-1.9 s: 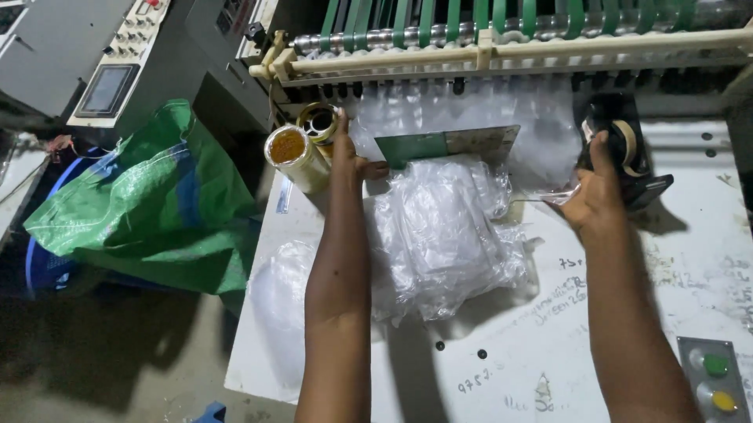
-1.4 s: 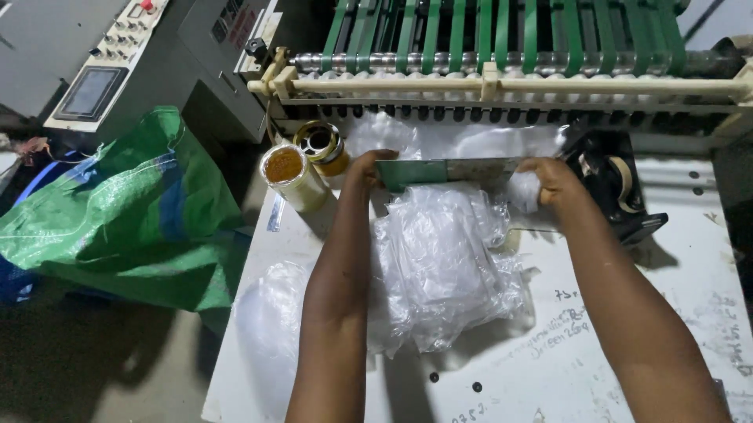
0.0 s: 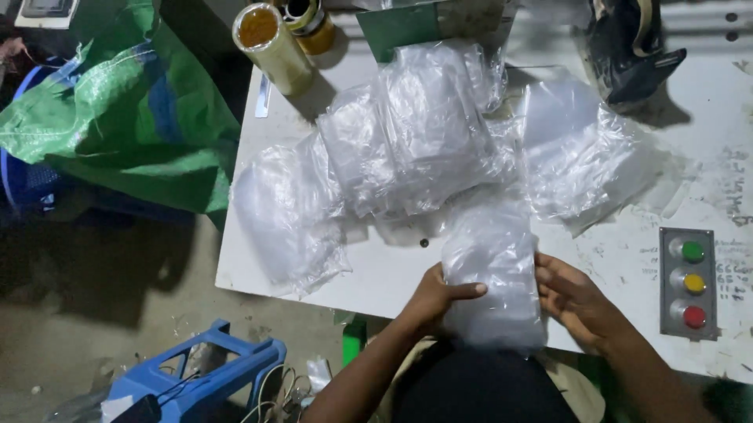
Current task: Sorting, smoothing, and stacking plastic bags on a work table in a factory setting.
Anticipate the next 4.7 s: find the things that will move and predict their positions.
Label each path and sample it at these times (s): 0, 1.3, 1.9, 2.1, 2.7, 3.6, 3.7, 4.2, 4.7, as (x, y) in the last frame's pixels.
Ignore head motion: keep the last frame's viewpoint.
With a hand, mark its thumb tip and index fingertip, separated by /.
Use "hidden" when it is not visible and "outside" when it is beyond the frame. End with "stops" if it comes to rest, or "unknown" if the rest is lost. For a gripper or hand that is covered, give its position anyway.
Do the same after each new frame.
bundle of clear plastic bags: (492, 273) (481, 251) (488, 273) (514, 261) (573, 264) (571, 273) (565, 277) (521, 277) (532, 254)
single clear plastic bag: hidden hidden hidden (284, 214) (401, 232) (485, 247) (493, 244) (500, 267) (528, 245)
left hand: (497, 288)/(479, 270) (434, 245)/(410, 225) (473, 266)/(468, 257) (314, 239)/(303, 236) (407, 253)/(414, 234) (469, 246)/(460, 252) (476, 250)/(462, 255) (481, 262)/(470, 264) (499, 256)/(512, 243)
right hand: (539, 270)/(519, 255) (480, 279)/(482, 248) (487, 277)/(486, 263) (518, 268)/(533, 246) (575, 267)/(589, 249) (580, 284)/(576, 259) (579, 286)/(560, 266) (535, 289)/(536, 278) (540, 262)/(539, 246)

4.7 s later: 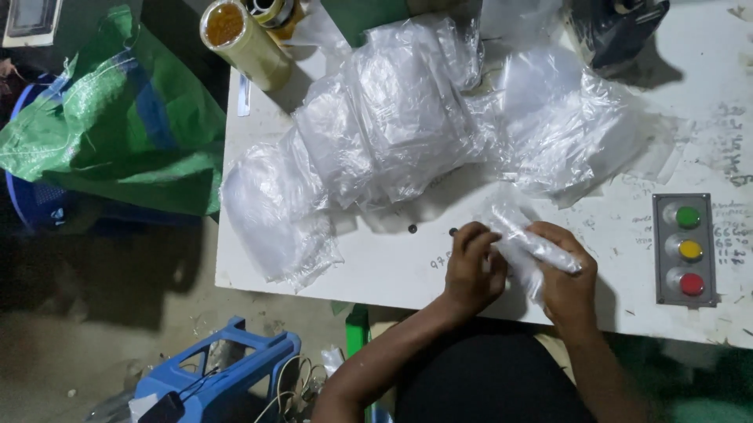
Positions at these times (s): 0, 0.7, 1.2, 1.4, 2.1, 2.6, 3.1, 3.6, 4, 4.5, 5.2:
bundle of clear plastic bags: (526, 241) (518, 210) (446, 256) (439, 256) (441, 252) (424, 246) stops
bundle of clear plastic bags: (565, 127) (565, 127) (565, 127) (565, 127) (542, 124) (539, 218) (541, 216) (587, 163) (531, 236) (527, 209) (530, 236)
single clear plastic bag: (518, 233) (519, 210) (446, 256) (438, 256) (440, 252) hidden hidden hidden hidden hidden hidden
left hand: (490, 246)/(500, 231) (538, 279)/(540, 271) (464, 260)/(472, 224) (465, 259)/(459, 223) (455, 250)/(442, 217) (530, 207)/(523, 198) (558, 201)/(538, 192) (564, 201)/(560, 185) (521, 244)/(533, 242) (513, 190)/(502, 171) (477, 243)/(470, 214)
right hand: (532, 249)/(531, 232) (544, 228)/(530, 238) (478, 253)/(467, 234) (559, 196)/(558, 178) (537, 130)/(571, 104) (565, 207)/(556, 171) (555, 234)/(564, 210) (599, 209)/(611, 196) (552, 260)/(565, 224) (525, 241)/(528, 208) (523, 253)/(531, 233)

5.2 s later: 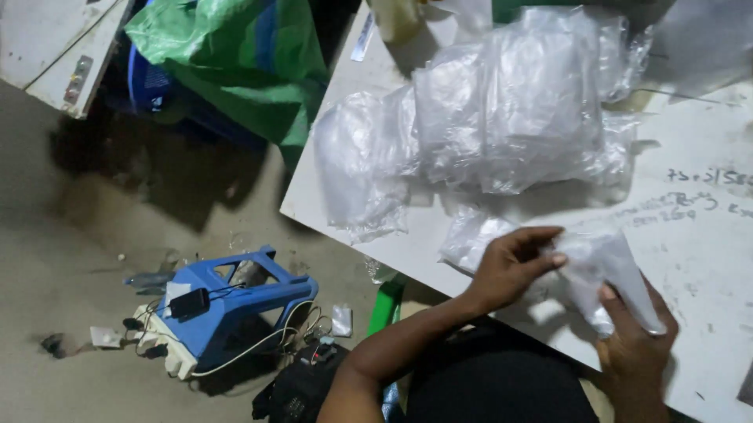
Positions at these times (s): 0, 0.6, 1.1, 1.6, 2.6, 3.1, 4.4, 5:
bundle of clear plastic bags: (602, 276) (615, 290) outside (703, 315) (661, 280) (700, 264) (670, 276) (663, 263)
single clear plastic bag: hidden (353, 156) (657, 287) (700, 261) (650, 267) (676, 250) (654, 281) (650, 274)
left hand: (561, 262)/(562, 231) (343, 187)/(342, 191) (635, 255)/(668, 288) (666, 234)/(648, 238) (594, 257)/(642, 230) (678, 279)/(680, 279) (619, 285)/(656, 234) (619, 268)/(648, 223)
right hand: (602, 290)/(618, 273) (614, 297)/(624, 277) outside (700, 365)/(700, 314) (641, 322)/(657, 279) (677, 290)/(682, 285) (660, 203)/(675, 171) (618, 231)/(645, 192)

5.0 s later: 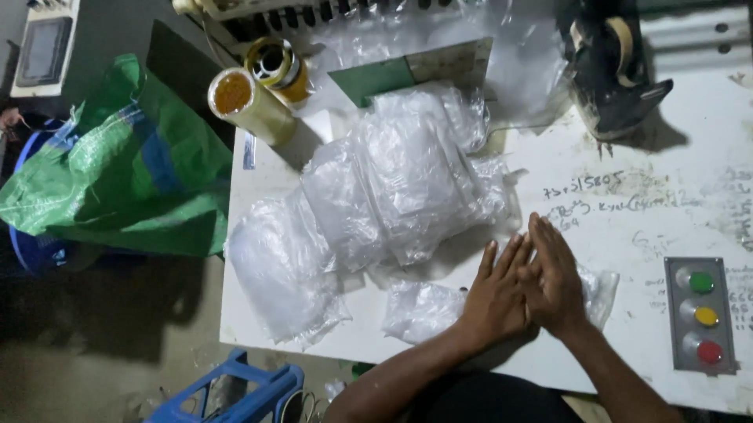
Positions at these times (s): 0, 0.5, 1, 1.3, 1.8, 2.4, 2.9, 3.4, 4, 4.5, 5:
bundle of clear plastic bags: (424, 311) (421, 312) (440, 324) (456, 321) (350, 235) (341, 202) (347, 199) (347, 198) (356, 202) stops
bundle of clear plastic bags: (565, 296) (547, 291) (439, 313) (451, 314) (340, 231) (338, 198) (346, 196) (346, 195) (354, 197) stops
left hand: (541, 295)/(546, 247) (487, 324)/(486, 296) (400, 336)/(396, 294) (414, 336)/(365, 310) (345, 239)/(322, 200) (362, 174)/(359, 141) (370, 183)/(363, 150) (374, 185)/(365, 151) outside unknown
right hand: (524, 269)/(532, 222) (573, 288)/(578, 276) (452, 313)/(451, 274) (457, 313)/(460, 301) (475, 319)/(472, 301) (355, 167)/(377, 123) (367, 170)/(385, 132) (372, 175)/(386, 136) (586, 143)/(572, 134) (579, 172)/(572, 168) (579, 177)/(574, 170)

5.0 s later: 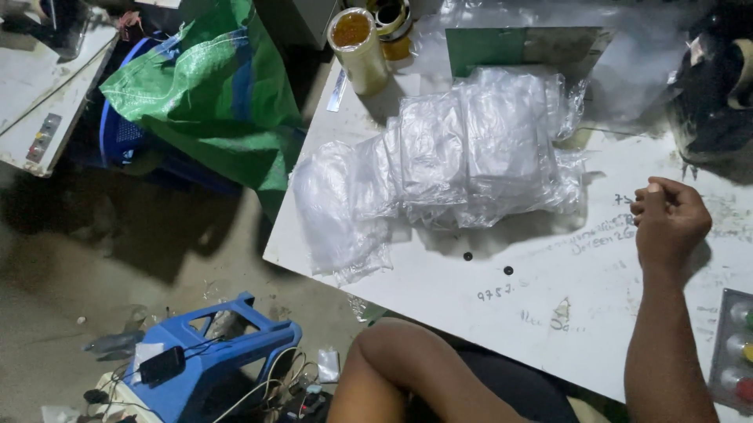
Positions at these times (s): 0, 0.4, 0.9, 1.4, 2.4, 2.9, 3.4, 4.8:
bundle of clear plastic bags: (441, 29) (441, 29) (441, 29) (441, 29) (467, 16) (474, 30) outside (550, 287)
bundle of clear plastic bags: (635, 73) (635, 73) (635, 73) (635, 73) (647, 68) (622, 75) (624, 160) (665, 190)
right hand: (655, 187)/(652, 180) (654, 188)/(651, 180) (652, 191)/(651, 182) (652, 191)/(651, 183) (715, 52)/(679, 79) (604, 87)/(623, 77) (657, 210)/(630, 165) (623, 313)/(654, 286)

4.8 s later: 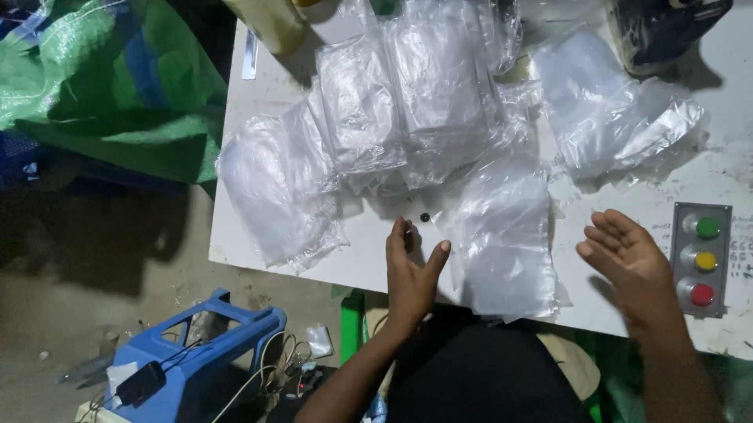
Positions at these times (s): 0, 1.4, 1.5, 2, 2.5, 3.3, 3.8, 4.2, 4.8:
bundle of clear plastic bags: (506, 235) (503, 227) (505, 224) (491, 243) (513, 240) (682, 252) (549, 256) (571, 251) (525, 263)
single clear plastic bag: hidden hidden hidden hidden (273, 196) (529, 240) (559, 220) (546, 230) (537, 222)
left hand: (452, 244)/(406, 221) (472, 228)/(464, 203) (474, 226)/(464, 200) (484, 244)/(471, 230) (298, 218)/(287, 218) (490, 225)/(501, 235) (508, 223)/(497, 227) (487, 210)/(490, 213) (496, 240)/(494, 234)
right hand: (577, 250)/(605, 215) (497, 281)/(537, 227) (490, 285)/(495, 245) (484, 267)/(495, 246) (515, 249)/(525, 228) (670, 268)/(667, 254) (579, 289)/(556, 249) (607, 295)/(577, 247) (536, 268)/(535, 244)

